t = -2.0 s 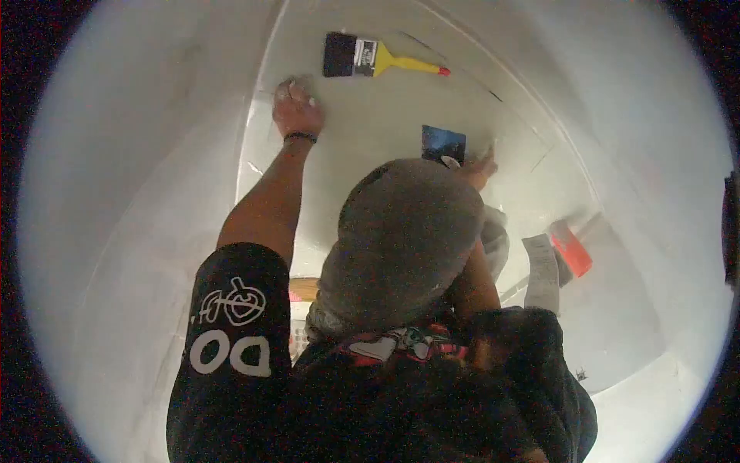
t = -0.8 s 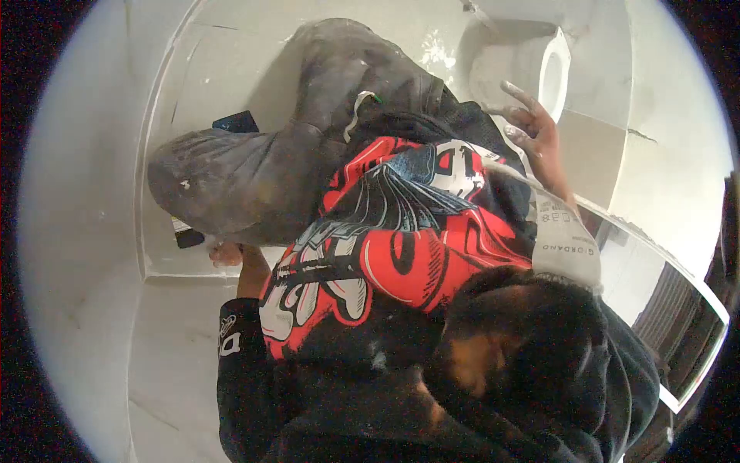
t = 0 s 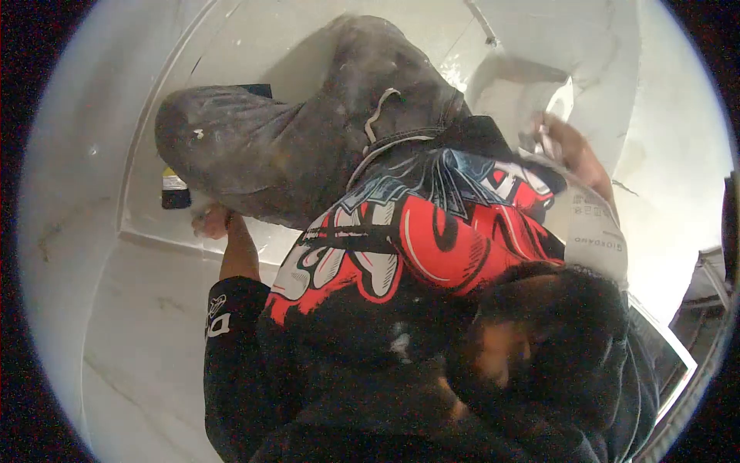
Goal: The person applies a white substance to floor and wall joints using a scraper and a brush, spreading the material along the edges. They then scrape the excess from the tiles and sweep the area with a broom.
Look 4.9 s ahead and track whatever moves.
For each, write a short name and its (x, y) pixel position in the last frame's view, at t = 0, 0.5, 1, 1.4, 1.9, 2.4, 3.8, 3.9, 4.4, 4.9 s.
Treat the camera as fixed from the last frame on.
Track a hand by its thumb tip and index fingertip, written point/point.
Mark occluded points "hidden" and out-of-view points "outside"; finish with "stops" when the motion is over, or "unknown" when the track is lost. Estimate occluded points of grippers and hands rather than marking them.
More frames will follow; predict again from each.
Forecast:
yellow-handled paintbrush: (173, 184) (173, 184) (173, 184) (173, 184) (161, 181) (201, 171) stops
dark blue flat scraper: (257, 89) (257, 89) (257, 89) (257, 89) (257, 89) (265, 69) (206, 87) (202, 104) (159, 137) (152, 166)
left hand: (203, 208)/(203, 216) (210, 210)/(207, 219) (210, 207)/(202, 217) (207, 198)/(194, 208) (203, 196)/(192, 205) (204, 190)/(192, 197) stops
right hand: (542, 150)/(531, 138) (537, 174)/(540, 146) (539, 79)/(549, 68) (300, 33)/(286, 19) (185, 148)/(158, 148) (244, 93)/(223, 77) (185, 118)/(172, 120) (184, 119)/(174, 125) (155, 148)/(148, 155) (146, 174)/(141, 192)

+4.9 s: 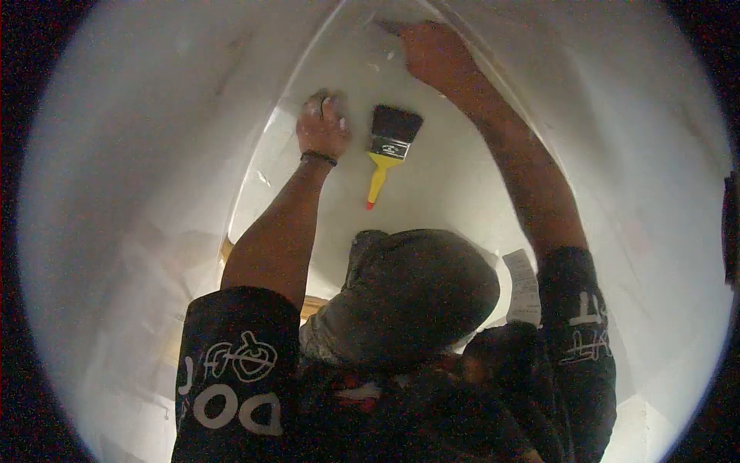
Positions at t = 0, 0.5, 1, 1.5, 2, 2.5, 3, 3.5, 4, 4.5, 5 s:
dark blue flat scraper: (392, 29) (437, 49) (426, 59) (428, 73) (456, 130) (419, 132) (478, 166) (539, 189) (486, 164) (429, 91) (399, 56)
left hand: (341, 119)/(335, 95) (343, 118)/(338, 98) (340, 120)/(334, 98) (341, 123)/(335, 100) (341, 118)/(334, 96) (346, 117)/(342, 93) (333, 108)/(332, 90) (336, 105)/(330, 83) (336, 109)/(326, 86) stops
right hand: (417, 55)/(391, 31) (455, 57)/(453, 44) (443, 51)/(448, 21) (405, 66)/(426, 37) (466, 122)/(482, 116) (449, 132)/(452, 120) (493, 189)/(514, 173) (529, 192)/(550, 194) (490, 172)/(510, 145) (406, 90)/(406, 54) (365, 52)/(376, 21)

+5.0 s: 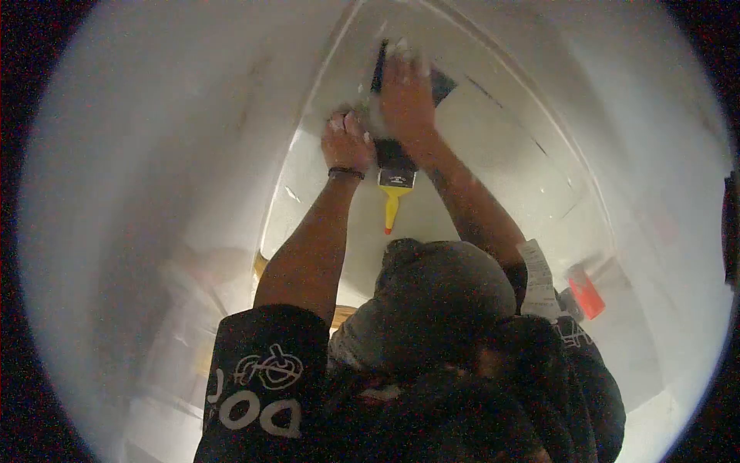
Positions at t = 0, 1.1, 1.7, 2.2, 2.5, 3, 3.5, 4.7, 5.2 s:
dark blue flat scraper: (414, 79) (416, 37) (438, 74) (455, 167) (461, 264) (478, 267) (475, 258) (475, 260) (480, 264)
left hand: (365, 133)/(353, 111) (369, 133)/(352, 110) (364, 131)/(358, 112) (363, 137)/(352, 123) (379, 145)/(368, 125) (460, 209)/(470, 188) (536, 194)/(550, 171) (452, 112)/(454, 83) (474, 259)/(483, 238)
right hand: (384, 82)/(392, 53) (396, 45)/(401, 18) (419, 85)/(418, 71) (459, 173)/(469, 151) (463, 267)/(478, 241) (497, 261)/(504, 245) (499, 247)/(502, 237) (494, 250)/(501, 238) (509, 252)/(515, 241)

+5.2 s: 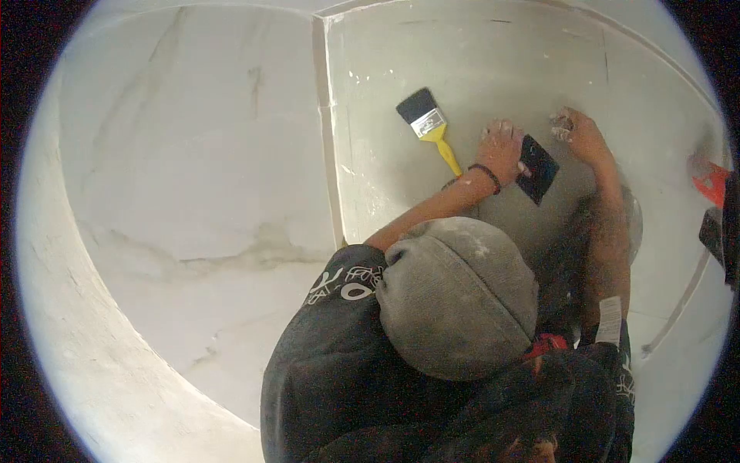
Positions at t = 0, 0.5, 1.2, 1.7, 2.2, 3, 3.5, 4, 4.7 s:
dark blue flat scraper: (535, 169) (534, 169) (501, 157) (318, 89) (314, 38) (323, 41) (334, 44) (330, 54) (331, 105)
left hand: (523, 164)/(514, 130) (521, 170)/(527, 139) (493, 161)/(485, 139) (323, 96)/(318, 104) (322, 47)/(314, 58) (336, 47)/(323, 59) (341, 48)/(330, 55) (338, 61)/(328, 67) (340, 117)/(333, 125)

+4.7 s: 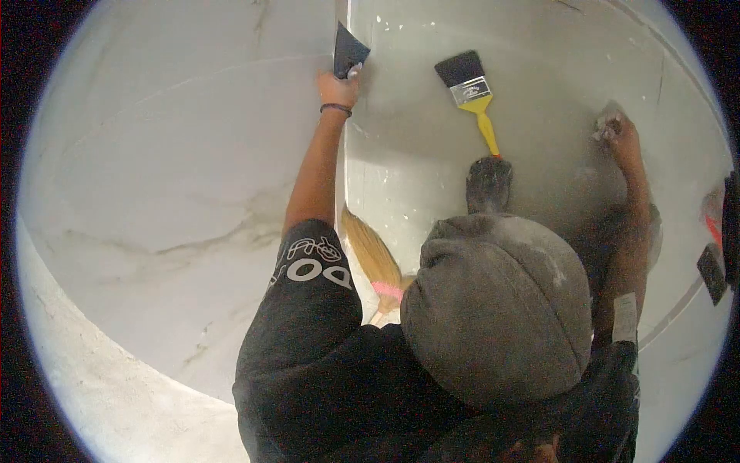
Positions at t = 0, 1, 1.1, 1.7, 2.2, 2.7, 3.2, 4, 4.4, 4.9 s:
dark blue flat scraper: (349, 51) (356, 130) (345, 66) outside outside outside outside (353, 19) (363, 73) (350, 106)
left hand: (360, 67)/(348, 76) (355, 148)/(342, 152) (358, 90)/(346, 102) outside outside (358, 10)/(341, 16) outside (364, 40)/(350, 47) (368, 97)/(357, 100) (356, 127)/(349, 130)
right hand: (607, 128)/(606, 120) (604, 126)/(603, 115) (605, 123)/(605, 111) (605, 121)/(608, 119) (606, 122)/(605, 118) (598, 124)/(600, 117) (605, 122)/(605, 117) (605, 122)/(606, 116) (603, 126)/(602, 116) (599, 96)/(598, 88)

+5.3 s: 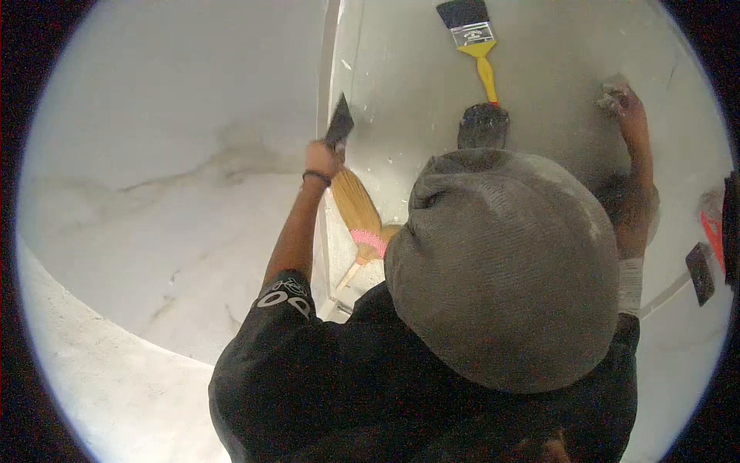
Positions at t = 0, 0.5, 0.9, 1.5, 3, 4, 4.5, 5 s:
dark blue flat scraper: (340, 122) outside outside (635, 52) (674, 81) (661, 65) hidden outside
left hand: (344, 144)/(338, 146) outside outside (639, 74)/(624, 64) (575, 8)/outside outside outside outside
right hand: (607, 98)/(609, 88) (629, 79)/(628, 73) (644, 79)/(647, 73) (658, 76)/(639, 60) (667, 80)/(667, 93) (650, 73)/(650, 76) unknown

